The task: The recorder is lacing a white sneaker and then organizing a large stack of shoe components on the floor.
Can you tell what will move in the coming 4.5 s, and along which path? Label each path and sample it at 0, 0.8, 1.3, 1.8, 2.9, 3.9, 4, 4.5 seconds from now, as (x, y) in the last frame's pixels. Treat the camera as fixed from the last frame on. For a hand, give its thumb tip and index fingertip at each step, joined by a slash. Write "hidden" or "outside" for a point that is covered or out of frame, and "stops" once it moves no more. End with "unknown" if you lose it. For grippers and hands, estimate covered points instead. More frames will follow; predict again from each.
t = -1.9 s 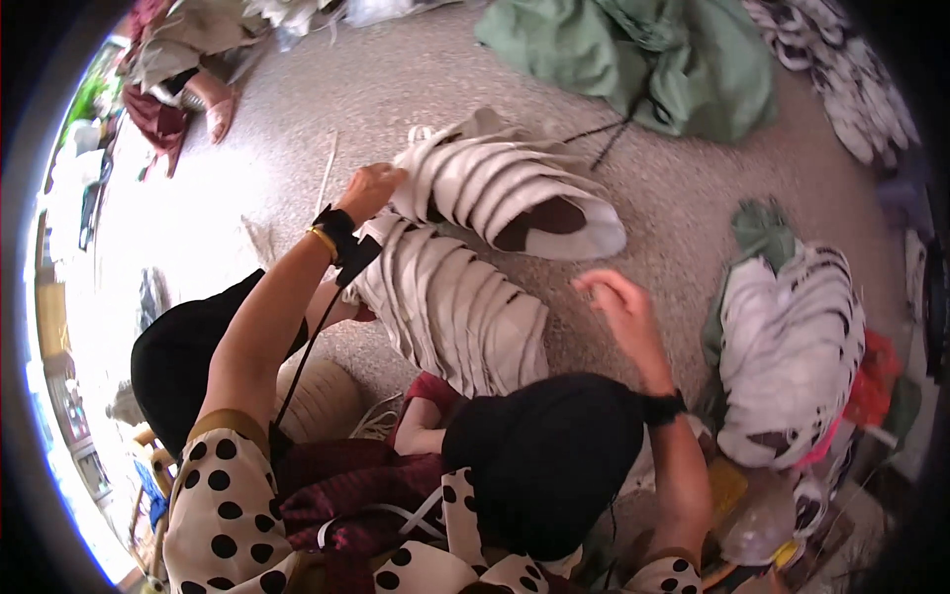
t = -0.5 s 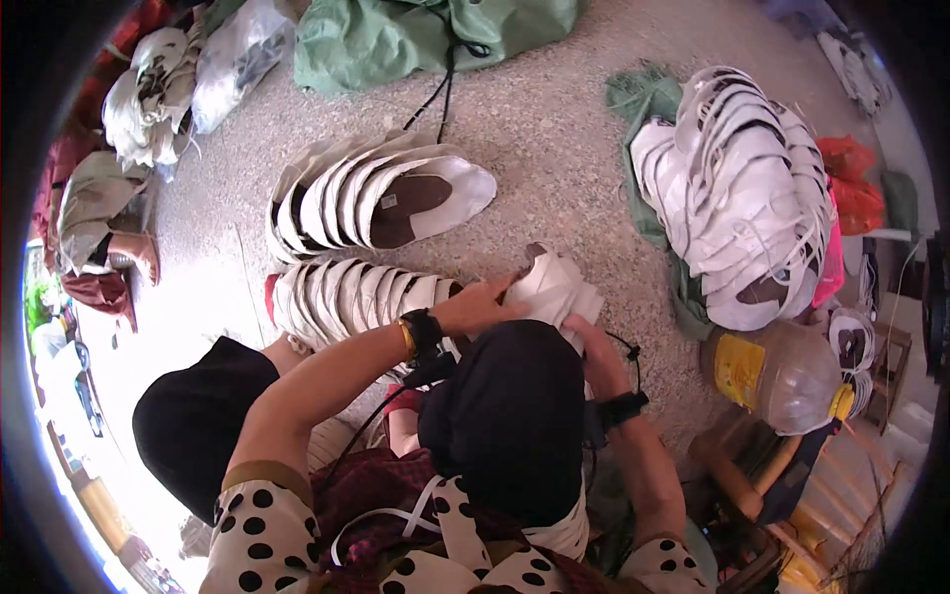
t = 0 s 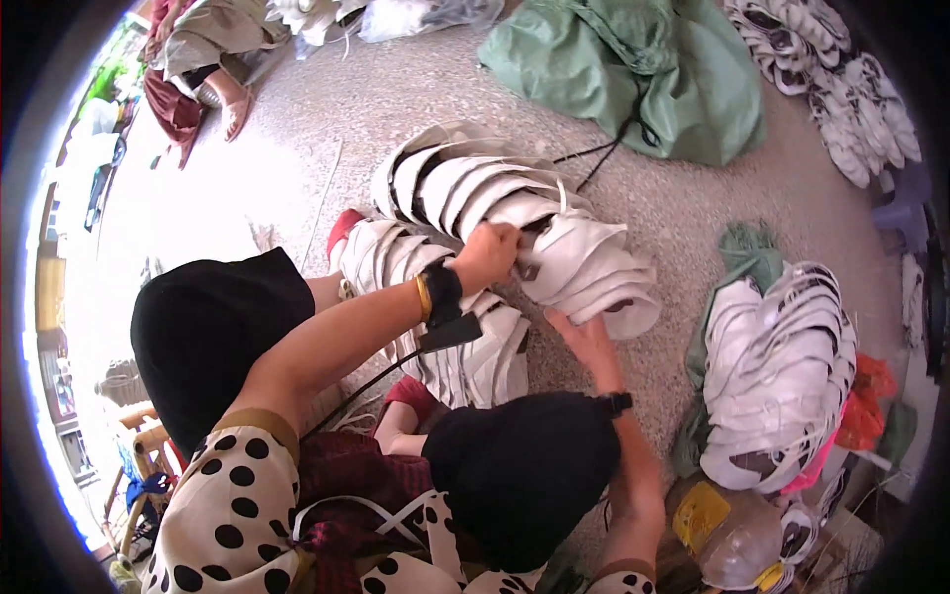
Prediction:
small stack of white shoe uppers: (588, 270) (562, 262) (563, 250) (540, 261) hidden hidden hidden hidden
long stack of white shoe uppers: (472, 186) (508, 210) (511, 210) (500, 219) (497, 227) stops
left hand: (523, 242)/(523, 247) (437, 207)/(399, 159) (433, 201)/(403, 170) (422, 206)/(402, 174) (404, 263)/(396, 225) (450, 304)/(411, 267) (450, 305)/(412, 271) (437, 301)/(406, 251)
right hand: (547, 312)/(555, 290) (540, 256)/(535, 252) (505, 271)/(514, 248) (509, 281)/(525, 251) (568, 371)/(568, 362) (552, 380)/(554, 371) (552, 381)/(554, 371) (557, 357)/(562, 339)

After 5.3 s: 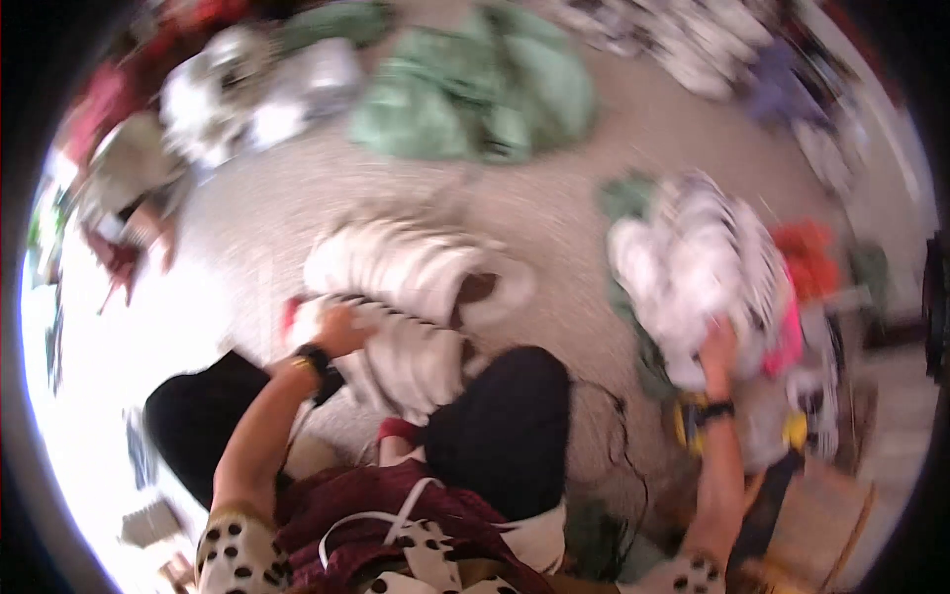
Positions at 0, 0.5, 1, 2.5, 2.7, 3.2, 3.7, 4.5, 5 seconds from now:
white string: hidden (546, 270) (529, 201) (546, 332) (541, 337) (541, 341) (539, 340) (528, 338) (525, 336)
left hand: (378, 331)/(355, 324) (477, 305)/(498, 306) (319, 207)/(332, 235) (374, 338)/(369, 340) (375, 354)/(366, 342) (365, 346)/(349, 337) (361, 354)/(367, 358) (374, 372)/(377, 375) (366, 363)/(361, 363)
right hand: (709, 320)/(709, 322) (491, 306)/(507, 301) (676, 292)/(681, 293) (501, 340)/(495, 348) (456, 360)/(454, 367) (458, 373)/(454, 380) (460, 377)/(455, 384) (458, 385)/(453, 392) (454, 382)/(449, 389)

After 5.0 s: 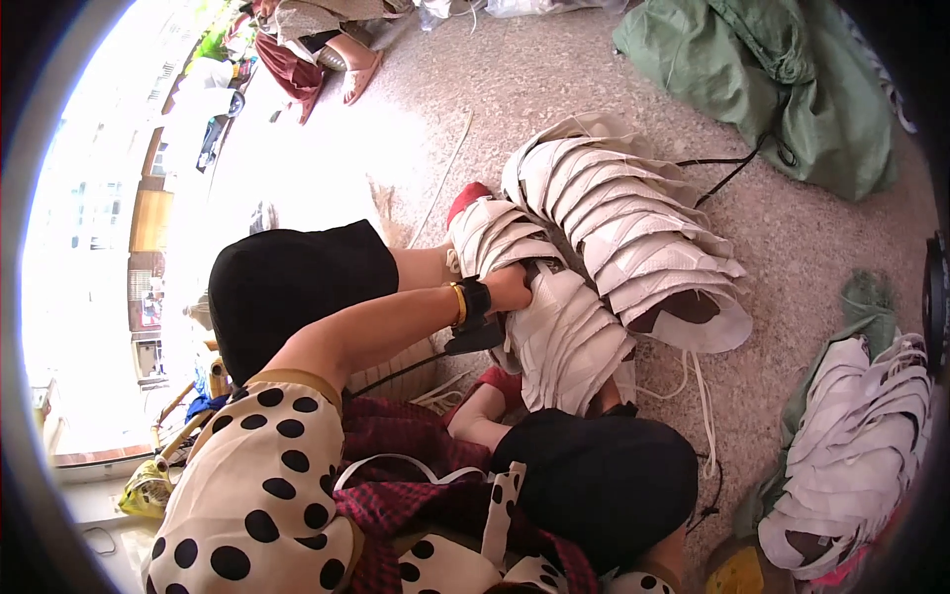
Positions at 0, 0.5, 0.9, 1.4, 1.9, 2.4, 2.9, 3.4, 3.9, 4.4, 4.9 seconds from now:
long stack of white shoe uppers: (626, 227) (626, 227) (626, 227) (626, 227) (626, 227) (626, 227) (626, 227) (626, 227) (626, 227) (626, 227) (614, 210)
long stack of white shoe uppers: (546, 301) (544, 301) (536, 300) (499, 316) (553, 294) (561, 290) (558, 302) (555, 290) (544, 292) (536, 301) (536, 301)
white string: (693, 383) (694, 382) (669, 379) (515, 237) (644, 398) (680, 403) (678, 416) (659, 413) (452, 152) (481, 150) (523, 163)
left hand: (520, 295)/(516, 290) (518, 299)/(535, 281) (547, 328)/(586, 304) (537, 144)/(563, 113) (496, 205)/(489, 207) (483, 232)/(496, 231) (493, 237)/(491, 244) (438, 178)/(441, 187) (440, 78)/(452, 89) (476, 121)/(482, 133) (522, 157)/(519, 172)
right hand: (594, 373)/(585, 373) (588, 370)/(576, 369) (615, 374)/(601, 372) (528, 149)/(526, 164) (541, 265)/(536, 275) (524, 267)/(529, 275) (524, 267)/(525, 273) (533, 263)/(522, 261) (526, 293)/(535, 281) (526, 263)/(538, 286) (629, 215)/(633, 200)

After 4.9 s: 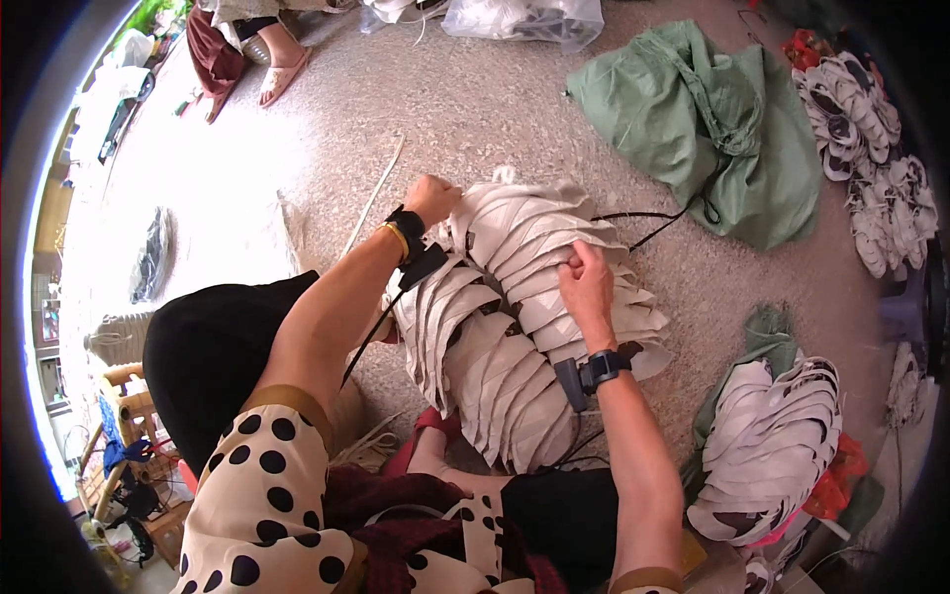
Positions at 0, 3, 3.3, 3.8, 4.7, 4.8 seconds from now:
long stack of white shoe uppers: (549, 260) (559, 270) (560, 271) (559, 257) (564, 272) (572, 271)
white string: (460, 205) (448, 187) (448, 186) (449, 191) (535, 223) (547, 229)
left hand: (457, 196)/(450, 211) (467, 223)/(467, 226) (454, 239)/(467, 230) (465, 221)/(464, 231) (531, 243)/(530, 194) (530, 230)/(532, 185)
right hand: (564, 266)/(568, 251) (509, 224)/(511, 219) (509, 224)/(507, 218) (529, 229)/(518, 234) (506, 222)/(509, 212) (505, 225)/(504, 221)

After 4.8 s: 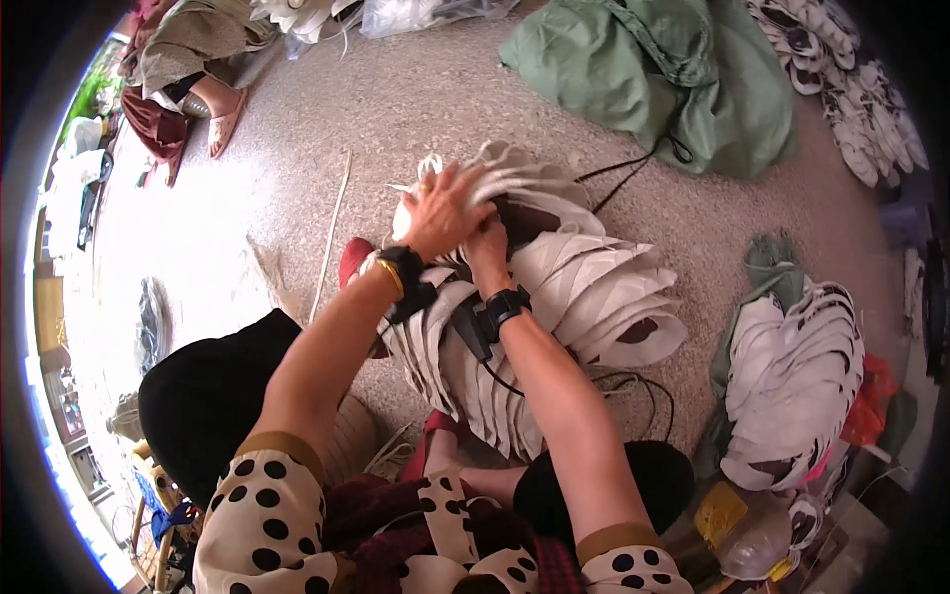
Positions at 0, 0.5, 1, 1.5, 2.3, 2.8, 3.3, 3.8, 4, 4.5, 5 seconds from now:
long stack of white shoe uppers: (546, 245) (529, 238) (550, 245) (547, 252) (536, 255) (529, 253) (534, 251) (530, 239) (527, 257) (514, 251) (510, 251)
white string: (507, 209) (587, 228) (553, 236) (529, 242) (518, 257) hidden hidden hidden hidden hidden (600, 309)
left hand: (492, 214)/(483, 168) (563, 259)/(564, 254) (514, 252)/(512, 254) (509, 270)/(511, 270) (500, 283)/(495, 283) (512, 288)/(509, 283) (492, 271)/(494, 269) (470, 175)/(451, 150) (473, 219)/(456, 191) (574, 317)/(540, 226) (578, 306)/(550, 230)
right hand: (468, 214)/(467, 209) (589, 240)/(578, 237) (600, 314)/(596, 304) (569, 339)/(573, 312) (587, 308)/(579, 305) (583, 314)/(570, 312) (561, 298)/(553, 293) (554, 288)/(547, 283) (549, 292)/(542, 285) (540, 286)/(537, 276) (617, 309)/(611, 312)

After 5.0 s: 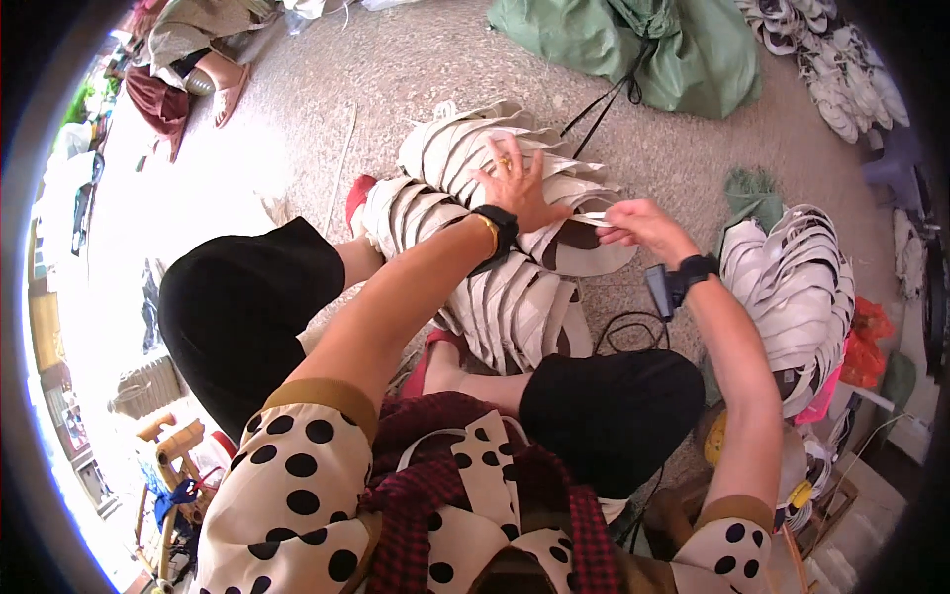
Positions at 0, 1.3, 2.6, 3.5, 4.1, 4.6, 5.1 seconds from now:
white string: (591, 220) (581, 223) (572, 272) (571, 259) (562, 249) (574, 252) (574, 269)
left hand: (570, 215)/(540, 151) (584, 267)/(580, 264) (565, 269)/(563, 264) (569, 242)/(561, 264) (578, 196)/(564, 206) (561, 257)/(564, 253) (546, 260)/(547, 256)
right hand: (606, 218)/(601, 223) (553, 286)/(546, 289) (564, 266)/(561, 248) (590, 261)/(578, 265) (597, 254)/(598, 271) (593, 268)/(586, 259) (600, 281)/(594, 283)

